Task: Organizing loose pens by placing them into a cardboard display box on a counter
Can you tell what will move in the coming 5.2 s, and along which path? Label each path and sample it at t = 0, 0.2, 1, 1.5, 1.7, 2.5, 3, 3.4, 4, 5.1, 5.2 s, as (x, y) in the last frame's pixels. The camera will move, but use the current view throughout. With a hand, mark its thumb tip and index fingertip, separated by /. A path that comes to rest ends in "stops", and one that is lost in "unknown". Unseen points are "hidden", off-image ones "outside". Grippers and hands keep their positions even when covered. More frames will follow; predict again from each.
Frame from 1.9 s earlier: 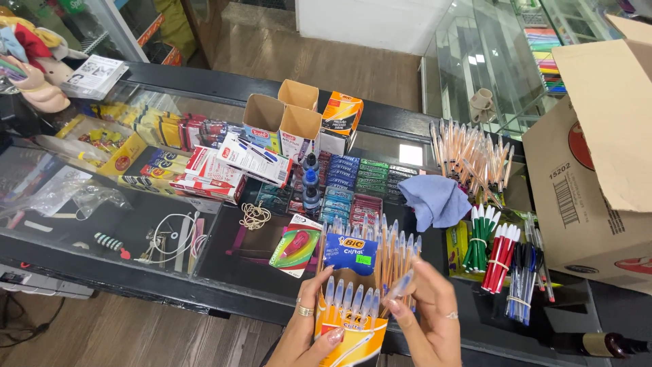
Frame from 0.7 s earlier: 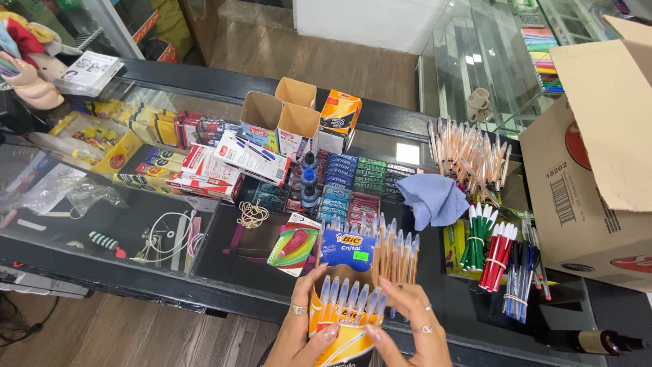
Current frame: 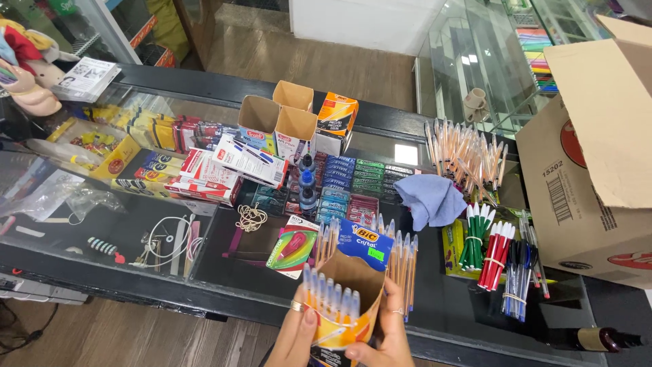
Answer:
orange and blue BIC Cristal display box: (346, 301) (336, 300) (317, 291) (320, 291) (322, 292) (358, 286) (359, 289) (360, 292) (360, 287) (318, 283) (322, 284)
orange BIC pen with clear cap: (354, 307) (340, 290) (287, 312) (300, 330) (301, 323) (344, 303) (351, 300) (354, 305) (355, 307) (296, 311) (300, 313)
orange BIC pen with clear cap: hidden hidden hidden hidden hidden (404, 323) (370, 306) (372, 311) (363, 315) (307, 309) (311, 312)
left hand: (312, 311)/(319, 273) (351, 358)/(313, 287) (334, 339)/(308, 287) (333, 328)/(296, 272) (334, 327)/(301, 274) (358, 332)/(324, 264) (361, 335)/(328, 271) (362, 339)/(331, 271) (361, 335)/(331, 264) (327, 323)/(294, 271) (330, 325)/(298, 273)
right hand: (346, 343)/(374, 273) (342, 322)/(376, 274) (382, 308)/(381, 262) (360, 256)/(382, 259) (362, 249)/(376, 255) (423, 337)/(423, 314) (379, 306)/(376, 288) (381, 310)/(382, 295) (371, 313)/(369, 297) (380, 258)/(388, 240) (380, 257)/(390, 237)

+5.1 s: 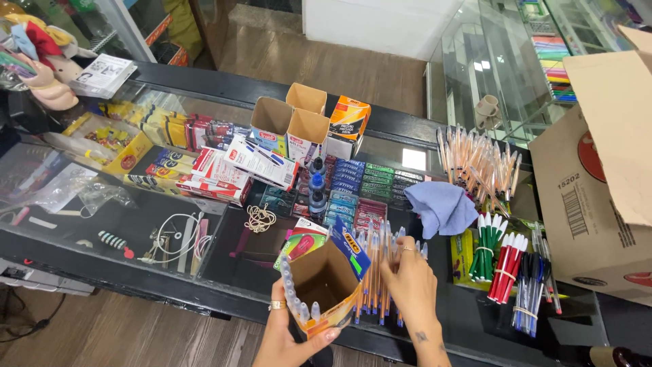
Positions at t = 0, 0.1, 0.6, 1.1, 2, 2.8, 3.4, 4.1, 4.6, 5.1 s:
orange and blue BIC Cristal display box: (326, 285) (330, 287) (344, 285) (360, 283) (362, 283) (366, 289) (368, 292) (354, 287) (350, 297) (354, 300)
orange BIC pen with clear cap: (304, 312) (308, 314) (326, 312) (345, 307) (347, 301) (345, 307) (349, 308) (330, 311) hidden hidden
orange BIC pen with clear cap: (315, 311) (319, 314) (336, 312) (357, 308) (358, 304) (356, 312) (359, 312) (340, 312) hidden hidden
orange BIC pen with clear cap: hidden hidden (414, 255) (427, 314) (367, 306) (366, 313) (368, 312) (350, 313) (350, 334) (353, 336)
left hand: (334, 326)/(303, 272) (338, 328)/(307, 274) (347, 326)/(314, 267) (359, 326)/(324, 264) (362, 324)/(334, 264) (366, 336)/(350, 271) (366, 337)/(352, 272) (357, 335)/(330, 266) (352, 334)/(317, 275) (355, 337)/(324, 278)
right hand: (388, 262)/(397, 245) (389, 262)/(399, 241) (406, 257)/(411, 234) (420, 316)/(417, 303) (361, 321)/(367, 281) (370, 323)/(369, 326) (360, 328)/(367, 310) (391, 346)/(415, 286) (399, 271)/(410, 275) (413, 262)/(415, 263)

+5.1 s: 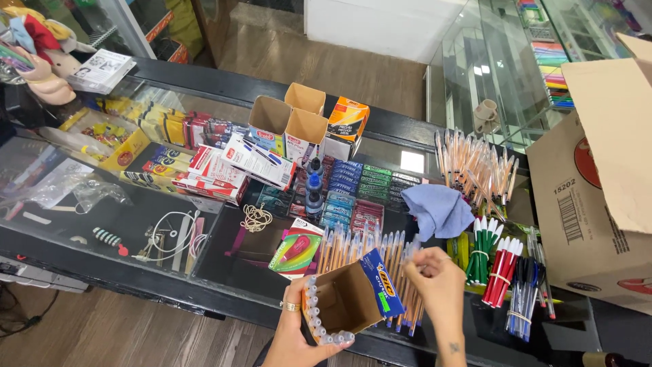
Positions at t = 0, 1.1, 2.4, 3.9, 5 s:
orange and blue BIC Cristal display box: (348, 301) (370, 312) (342, 293) (370, 309) (363, 320)
orange BIC pen with clear cap: (406, 265) (394, 353) (349, 337) hidden hidden
orange BIC pen with clear cap: hidden hidden hidden (406, 325) (376, 357)
left hand: (348, 338)/(319, 278) (355, 328)/(345, 293) (342, 317)/(308, 264) (352, 323)/(339, 276) (354, 337)/(343, 302)
right hand: (408, 264)/(410, 265) outside/(384, 333) (437, 340)/(432, 319) (443, 338)/(411, 344) outside/(378, 346)

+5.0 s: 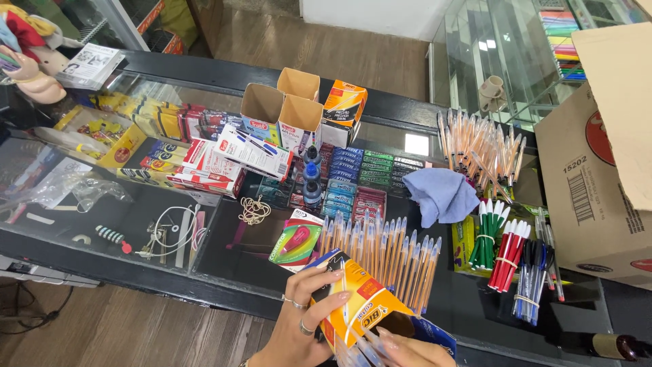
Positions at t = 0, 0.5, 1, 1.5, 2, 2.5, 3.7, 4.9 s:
orange and blue BIC Cristal display box: (365, 311) (364, 313) (339, 292) (321, 285) (336, 278) (340, 289) (346, 287) (336, 284)
orange BIC pen with clear cap: (379, 347) (356, 351) hidden hidden hidden hidden hidden hidden
orange BIC pen with clear cap: hidden hidden hidden hidden (376, 242) (416, 314) (341, 293) (335, 303)
left hand: (357, 327)/(344, 294) (353, 338)/(340, 299) (346, 308)/(328, 286) (341, 314)/(294, 262) (344, 320)/(313, 259) (337, 309)/(300, 249) (343, 319)/(305, 254) (327, 326)/(289, 256)
right hand: outside/(381, 337) outside/(355, 332) (416, 311)/(418, 286) (366, 240)/(376, 249) (376, 226)/(379, 233) (447, 346)/(440, 312) (361, 297)/(352, 287) (366, 204)/(370, 210)

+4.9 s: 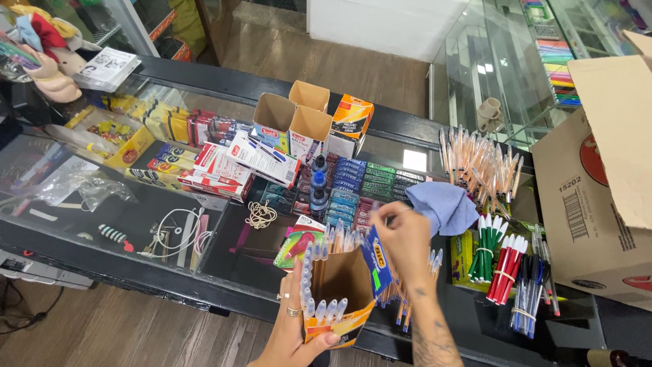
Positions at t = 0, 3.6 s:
orange and blue BIC Cristal display box: (343, 288) (271, 305)
left hand: (334, 330)/(297, 260) (267, 291)/(325, 309)
right hand: (373, 213)/(375, 218) (509, 249)/(494, 238)

